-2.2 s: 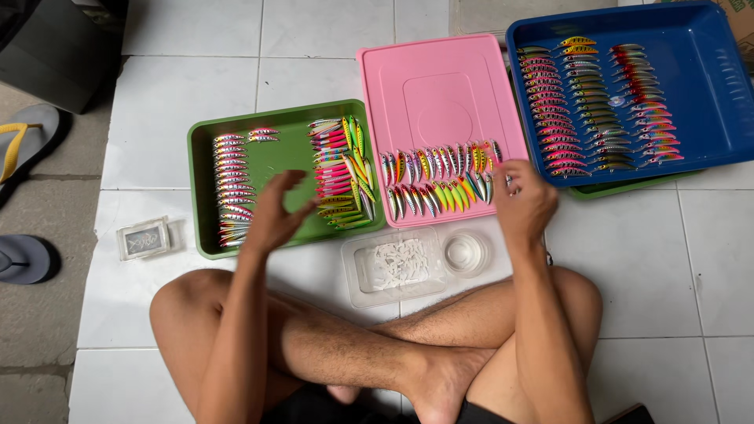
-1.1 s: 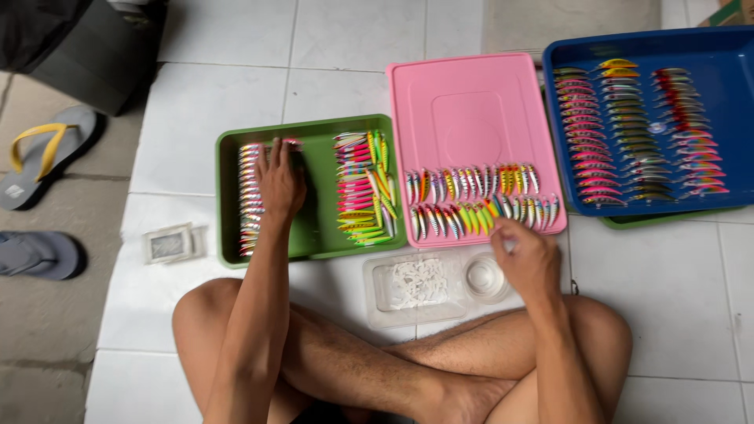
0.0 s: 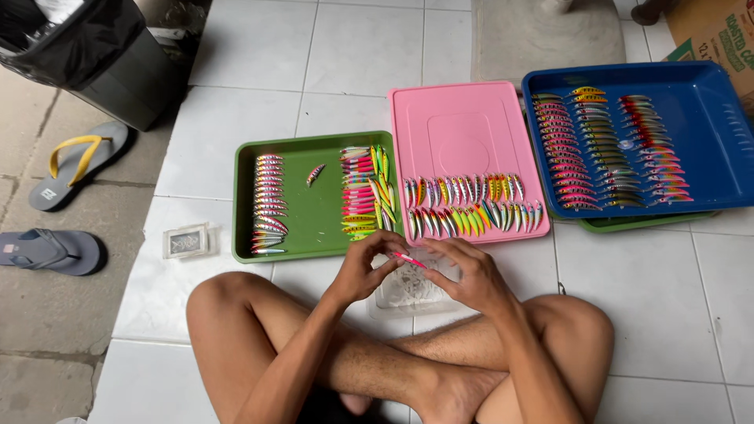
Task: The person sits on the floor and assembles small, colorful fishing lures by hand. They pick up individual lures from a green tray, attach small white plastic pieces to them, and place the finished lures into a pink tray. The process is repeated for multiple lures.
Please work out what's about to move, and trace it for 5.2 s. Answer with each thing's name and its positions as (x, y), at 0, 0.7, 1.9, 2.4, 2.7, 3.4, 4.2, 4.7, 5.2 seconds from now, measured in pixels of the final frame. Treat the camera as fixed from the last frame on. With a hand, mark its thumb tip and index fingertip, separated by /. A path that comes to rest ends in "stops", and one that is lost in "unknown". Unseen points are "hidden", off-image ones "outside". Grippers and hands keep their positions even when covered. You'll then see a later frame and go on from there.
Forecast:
pink striped silver lure: (408, 259) (411, 255) (493, 224) (514, 191) (511, 194) (504, 192) stops
blue and silver lure: (267, 251) (267, 251) (267, 251) (267, 251) (267, 251) (269, 247) (270, 245) (394, 255) (396, 255)
left hand: (406, 260)/(408, 241) (408, 259)/(400, 225) (410, 256)/(406, 237) (404, 257)/(398, 247) (405, 260)/(399, 252) (242, 243)/(240, 242) (265, 247)/(274, 238) (397, 249)/(395, 232) (406, 262)/(401, 239)
right hand: (423, 272)/(419, 242) (425, 262)/(419, 259) (502, 231)/(520, 232) (524, 206)/(524, 207) (518, 207)/(521, 199) (460, 242)/(459, 235) (473, 287)/(469, 284) (469, 259)/(459, 245) (408, 265)/(401, 261)

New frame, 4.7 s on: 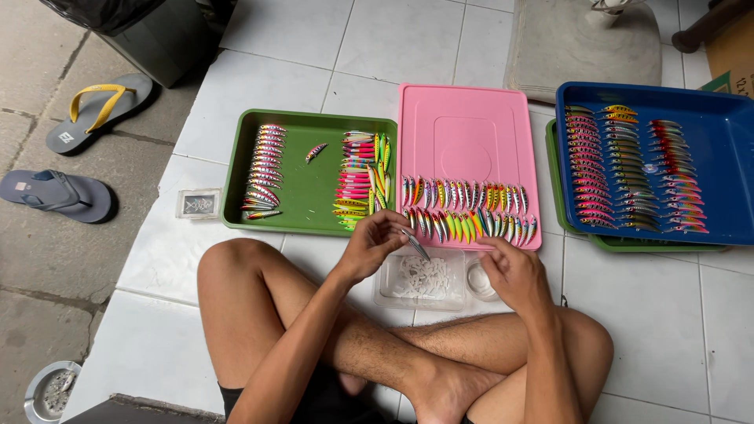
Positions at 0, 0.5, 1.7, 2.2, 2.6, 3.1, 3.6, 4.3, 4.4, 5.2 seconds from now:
blue and silver lure: (415, 243) (417, 244) (409, 150) stops
red-headed silver lure: (262, 214) (262, 214) hidden hidden hidden (317, 198) (419, 261) (409, 241) (411, 225) (413, 146)
left hand: (412, 239)/(413, 222) (420, 252)/(418, 230) (273, 202)/(269, 200) (255, 199)/(257, 201) (267, 200)/(264, 205) (315, 195)/(316, 194) (410, 254)/(416, 238) (383, 236)/(386, 219) (327, 205)/(326, 188) (270, 194)/(270, 194)
right hand: (482, 259)/(474, 244) (424, 256)/(418, 251) (408, 158)/(414, 152) (430, 193)/(436, 188) (481, 274)/(473, 270) (478, 290)/(471, 285) (417, 266)/(409, 247) (414, 247)/(422, 241) (412, 233)/(422, 222) (412, 159)/(418, 140)

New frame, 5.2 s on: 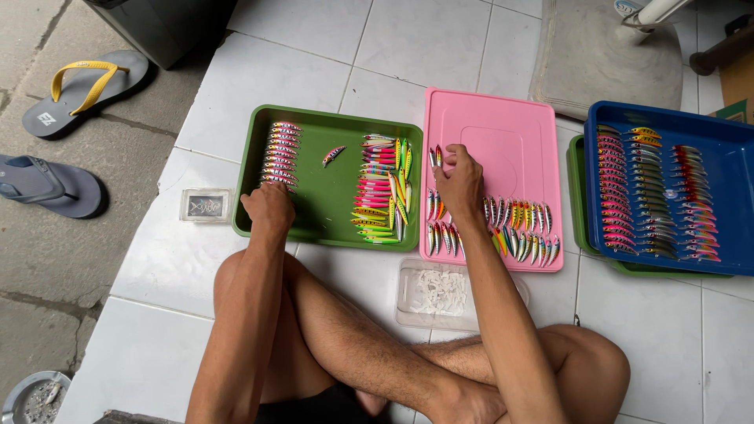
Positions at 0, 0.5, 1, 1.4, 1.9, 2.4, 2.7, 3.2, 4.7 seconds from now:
red-headed gold lure: hidden hidden (428, 264) (449, 274) (443, 269) (446, 163) (435, 124) stops
red-headed gold lure: hidden (276, 210) (276, 210) (276, 210) (276, 210) (276, 210) (276, 210) (284, 205) (435, 289)
left hand: (280, 195)/(278, 194) (288, 211)/(289, 200) (426, 266)/(424, 242) (431, 267)/(439, 241) (435, 264)/(446, 243) (293, 195)/(284, 173) (285, 187)/(269, 180) (288, 184)/(288, 180) (424, 288)/(434, 256)
right hand: (438, 170)/(446, 151) (491, 264)/(481, 251) (508, 305)/(497, 296) (449, 282)/(442, 259) (448, 278)/(446, 276) (450, 177)/(460, 168) (434, 133)/(444, 126) (447, 177)/(451, 170) (441, 294)/(428, 277)

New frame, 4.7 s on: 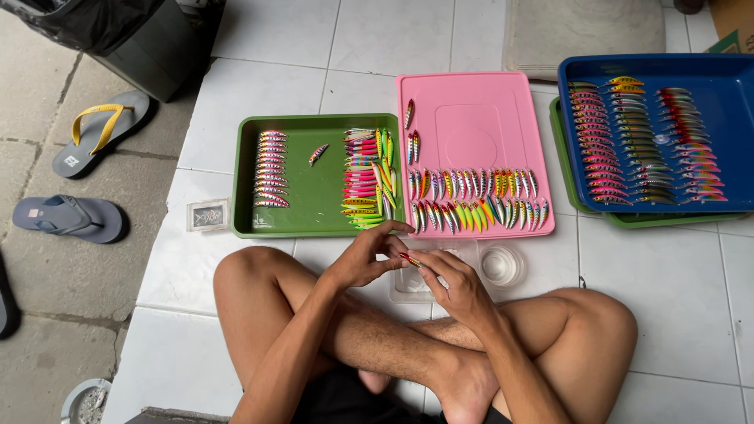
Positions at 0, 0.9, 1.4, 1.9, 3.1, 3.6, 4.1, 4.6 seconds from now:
red-headed gold lure: (411, 260) (412, 162) (413, 109) stops
pink striped silver lure: (271, 204) (270, 202) (270, 201) (275, 202) (332, 210) (432, 256) (429, 253) (541, 172)
left hand: (409, 265)/(415, 233) (309, 204)/(294, 177) (276, 209)/(268, 196) (262, 199)/(266, 196) (323, 220)/(325, 214) (429, 258)/(431, 234) (425, 253)/(425, 224) (300, 185)/(285, 167)
right hand: (419, 265)/(404, 251) (419, 171)/(427, 160) (414, 114)/(420, 105) (409, 120)/(416, 102) (495, 274)/(489, 269) (436, 266)/(430, 244) (437, 261)/(437, 262) (546, 183)/(551, 179)

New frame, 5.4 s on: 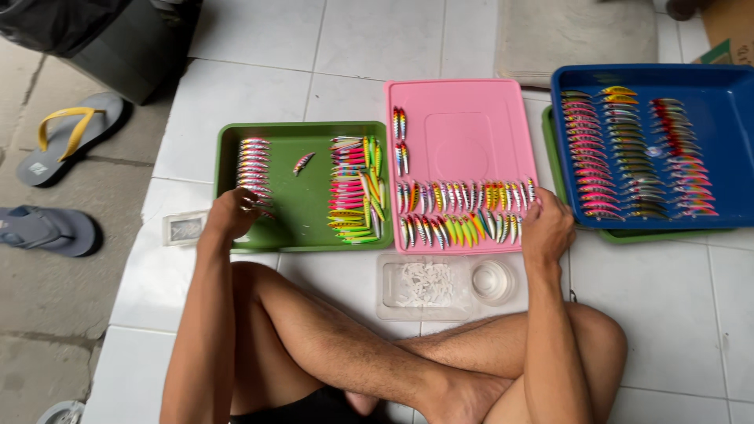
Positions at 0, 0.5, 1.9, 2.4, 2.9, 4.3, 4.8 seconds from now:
pink striped silver lure: (303, 163) (303, 163) (303, 163) (303, 163) (303, 163) (306, 160) (310, 183)
pink striped silver lure: (259, 208) (265, 205) (426, 270) (421, 179) (416, 155) (520, 152) (523, 155)
left hand: (261, 212)/(257, 201) (247, 204)/(248, 207) (423, 271)/(425, 250) (290, 206)/(277, 182) (273, 188)/(256, 179) (314, 192)/(313, 164) (306, 188)/(305, 178)
right hand: (535, 208)/(536, 190) (508, 230)/(507, 217) (436, 280)/(433, 276) (424, 189)/(432, 172) (415, 166)/(421, 155) (519, 167)/(525, 153) (490, 279)/(480, 270)

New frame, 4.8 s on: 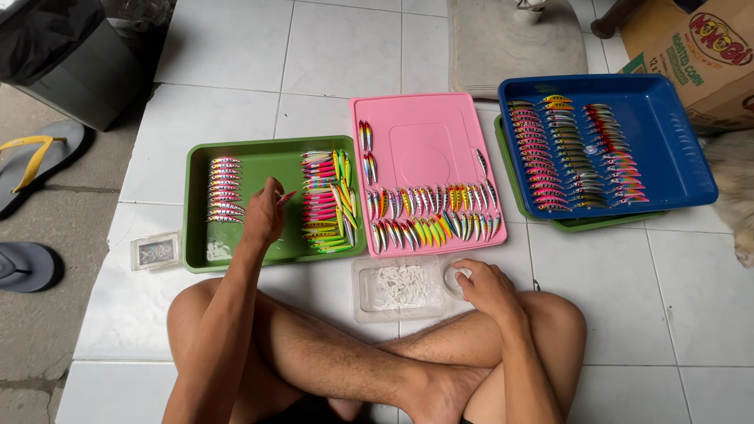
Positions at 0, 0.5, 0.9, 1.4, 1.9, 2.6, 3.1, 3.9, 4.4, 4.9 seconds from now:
pink striped silver lure: (285, 198) (408, 268) (399, 270) (404, 274) (479, 162) (476, 155) (476, 155) (479, 163) stops
pink striped silver lure: (225, 219) (225, 219) (225, 219) (225, 219) (225, 219) (225, 219) (233, 216) (267, 214) (406, 269) (400, 269)
left hand: (281, 202)/(280, 192) (403, 271)/(398, 242) (401, 279)/(396, 239) (399, 277)/(395, 238) (259, 215)/(260, 203) (223, 230)/(223, 218) (214, 224)/(216, 223) (258, 221)/(257, 212) (395, 265)/(397, 254) (398, 271)/(399, 262)
right hand: (462, 276)/(453, 269) (434, 280)/(432, 248) (412, 279)/(398, 272) (409, 280)/(412, 271) (482, 173)/(486, 168) (477, 163)/(482, 161) (483, 156)/(485, 147) (465, 275)/(457, 268) (452, 272)/(442, 252) (408, 281)/(400, 280)

